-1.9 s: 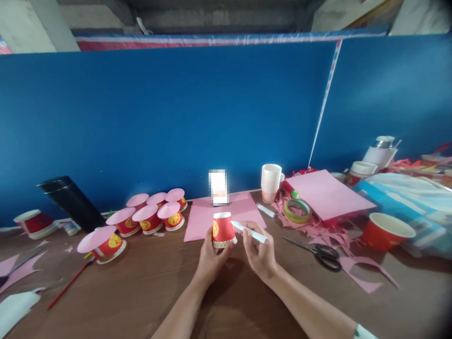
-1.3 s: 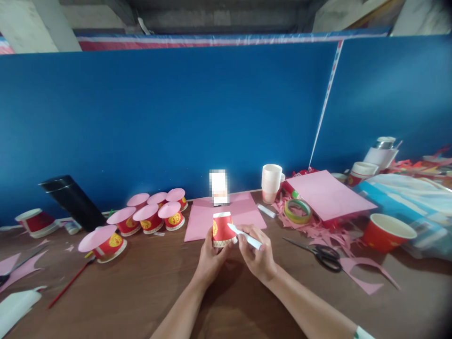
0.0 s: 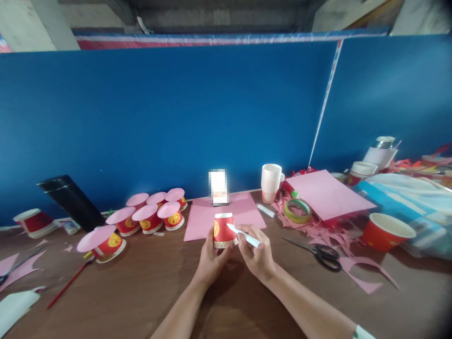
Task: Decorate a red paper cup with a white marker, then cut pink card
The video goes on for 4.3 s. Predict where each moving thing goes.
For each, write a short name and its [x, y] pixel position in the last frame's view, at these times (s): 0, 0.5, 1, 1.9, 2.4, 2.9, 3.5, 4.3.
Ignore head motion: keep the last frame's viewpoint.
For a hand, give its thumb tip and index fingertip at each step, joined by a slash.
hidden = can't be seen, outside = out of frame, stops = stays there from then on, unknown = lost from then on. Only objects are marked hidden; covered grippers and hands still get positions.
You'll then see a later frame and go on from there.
red paper cup with gold emblems: [225, 231] [223, 230] [222, 229] [217, 225] stops
left hand: [232, 242]/[222, 223] [231, 241]/[220, 223] [229, 240]/[218, 223] [223, 237]/[214, 219] stops

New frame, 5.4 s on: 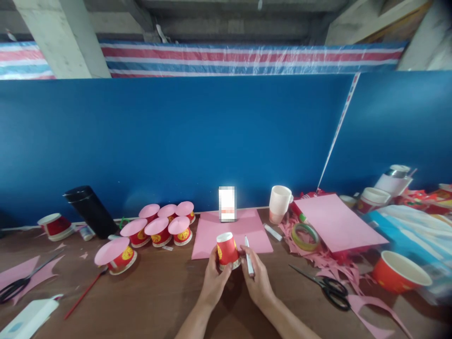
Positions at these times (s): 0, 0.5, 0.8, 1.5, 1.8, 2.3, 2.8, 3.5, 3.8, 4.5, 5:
white marker: [249, 256] [249, 256] [249, 257] [248, 256] [248, 257] [249, 262] [247, 272] [249, 271] [249, 267] [245, 275] [242, 275]
right hand: [245, 260]/[240, 248] [245, 260]/[240, 248] [245, 259]/[240, 248] [244, 259]/[240, 247] [245, 259]/[240, 248] [246, 264]/[241, 249] [243, 268]/[236, 256] [244, 267]/[239, 261] [246, 264]/[242, 255] [240, 273]/[233, 258] [237, 274]/[230, 258]

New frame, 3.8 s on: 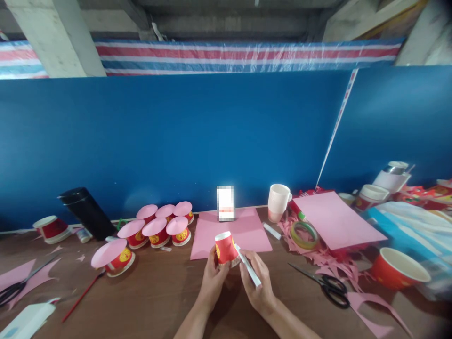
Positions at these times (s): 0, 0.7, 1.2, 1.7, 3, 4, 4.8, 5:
white marker: [248, 266] [244, 275] [240, 275] [248, 259] [231, 269] stops
left hand: [228, 260]/[219, 241] [228, 260]/[220, 241] [228, 259]/[219, 242] [222, 256]/[216, 243] [221, 255]/[216, 242] [232, 262]/[224, 243] [230, 260]/[228, 250] [230, 261]/[227, 250]
right hand: [244, 264]/[240, 255] [239, 273]/[232, 258] [236, 274]/[228, 258] [247, 265]/[240, 246] unknown

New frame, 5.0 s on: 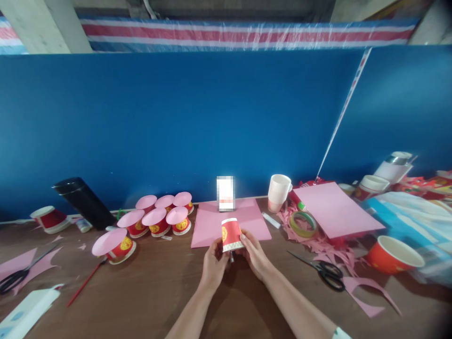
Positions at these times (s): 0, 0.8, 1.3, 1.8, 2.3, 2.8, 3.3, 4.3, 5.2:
red paper cup with gold emblems: [232, 234] [249, 228] [242, 230] [233, 234] [232, 235] stops
right hand: [241, 235]/[236, 231] [258, 229]/[245, 230] [253, 228]/[242, 229] [239, 239]/[242, 222] [237, 241]/[239, 225] [237, 242]/[240, 224] [236, 243]/[239, 225] stops

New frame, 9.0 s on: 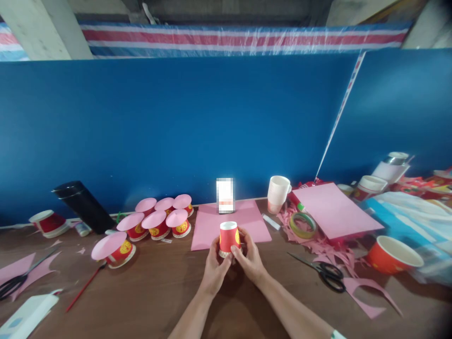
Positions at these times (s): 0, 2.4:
red paper cup with gold emblems: [230, 238] [213, 237]
left hand: [232, 252]/[226, 236] [216, 246]/[210, 236]
right hand: [234, 247]/[237, 228] [240, 245]/[239, 248]

